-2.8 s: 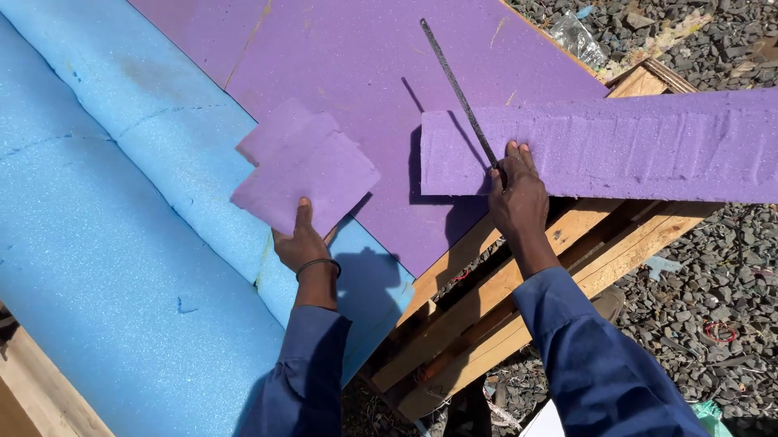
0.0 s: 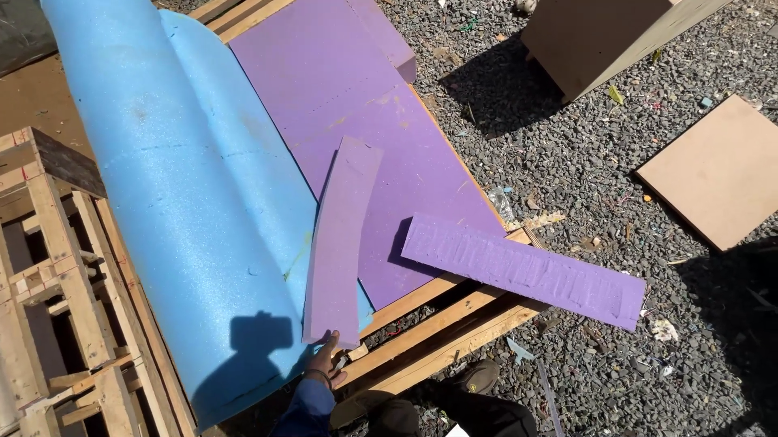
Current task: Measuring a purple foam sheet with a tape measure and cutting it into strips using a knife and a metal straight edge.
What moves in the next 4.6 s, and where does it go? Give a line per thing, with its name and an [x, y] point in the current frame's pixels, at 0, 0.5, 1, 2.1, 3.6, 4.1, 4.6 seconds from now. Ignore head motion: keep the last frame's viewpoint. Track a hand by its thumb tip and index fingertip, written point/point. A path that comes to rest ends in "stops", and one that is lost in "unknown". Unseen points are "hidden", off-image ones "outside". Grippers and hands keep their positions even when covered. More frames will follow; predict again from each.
purple foam strip: [340, 237] [336, 188] [384, 144] stops
purple foam strip: [523, 269] [523, 269] [523, 269] [523, 269] [517, 244] [543, 142] [549, 132]
long thin metal blade: hidden hidden [544, 352] [472, 326] hidden [553, 127] [583, 153]
left hand: [336, 329]/[333, 339] [317, 206]/[298, 224] [291, 257]/[302, 266] [480, 300]/[497, 327] [564, 247]/[551, 253] [619, 143]/[583, 158] [605, 138]/[568, 151]

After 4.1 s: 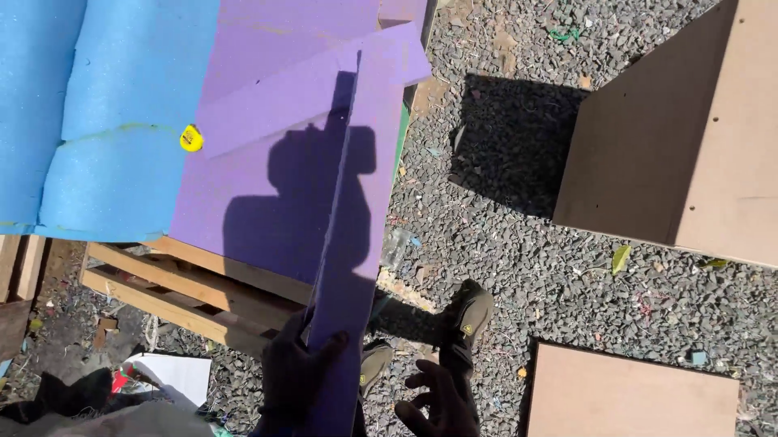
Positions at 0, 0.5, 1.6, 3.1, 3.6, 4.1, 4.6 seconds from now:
purple foam strip: [304, 93] [304, 93] [301, 71] hidden hidden hidden hidden
purple foam strip: [350, 249] [416, 243] [409, 232] [432, 183] [435, 181] [413, 143] [402, 144]
long thin metal blade: [326, 249] [367, 301] [351, 284] hidden [390, 275] [331, 274] [371, 278]
left hand: [341, 338]/[316, 310] [396, 310]/[368, 282] [383, 275]/[357, 246] [399, 296]/[404, 300] [403, 268]/[393, 288] [339, 259]/[338, 284] [345, 265]/[364, 275]
right hand: [417, 387]/[432, 355] [466, 150]/[506, 143] outside [437, 120]/[434, 84] [437, 117]/[441, 96] [427, 51]/[423, 43] [396, 63]/[392, 55]

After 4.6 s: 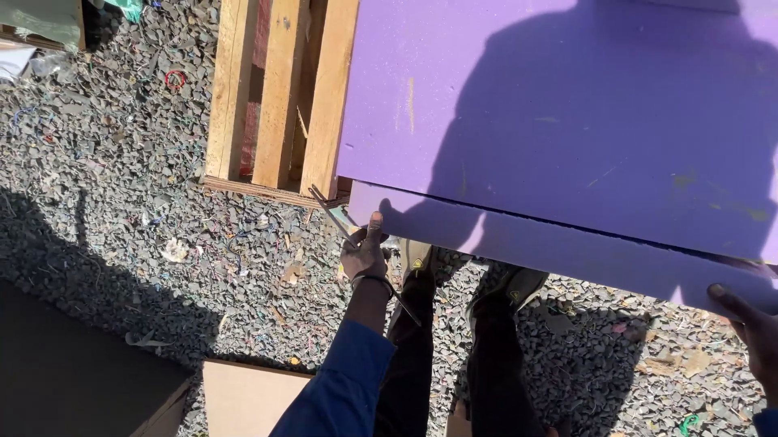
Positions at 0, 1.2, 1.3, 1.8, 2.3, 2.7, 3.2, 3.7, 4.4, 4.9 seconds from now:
purple foam strip: [559, 251] [509, 232] [514, 235] [544, 243] [558, 244] [519, 234] [530, 240] [551, 246] stops
long thin metal blade: [362, 252] [363, 221] [365, 225] [370, 230] [374, 233] [332, 226] [342, 240] [366, 239] [431, 245] [434, 251]
left hand: [376, 216]/[367, 232] [369, 196]/[368, 227] [370, 196]/[366, 228] [384, 197]/[378, 218] [387, 198]/[382, 217] [353, 199]/[343, 217] [364, 212]/[358, 225] [387, 208]/[383, 229] [455, 220]/[445, 234] [454, 223]/[443, 242]
right hand: [711, 287]/[727, 272] [688, 254]/[666, 261] [705, 267]/[687, 275] [724, 270]/[713, 269] [633, 251]/[621, 254] [641, 242]/[617, 250] [650, 255]/[639, 264] [667, 262]/[656, 276] outside/[744, 328] [741, 278]/[727, 286]

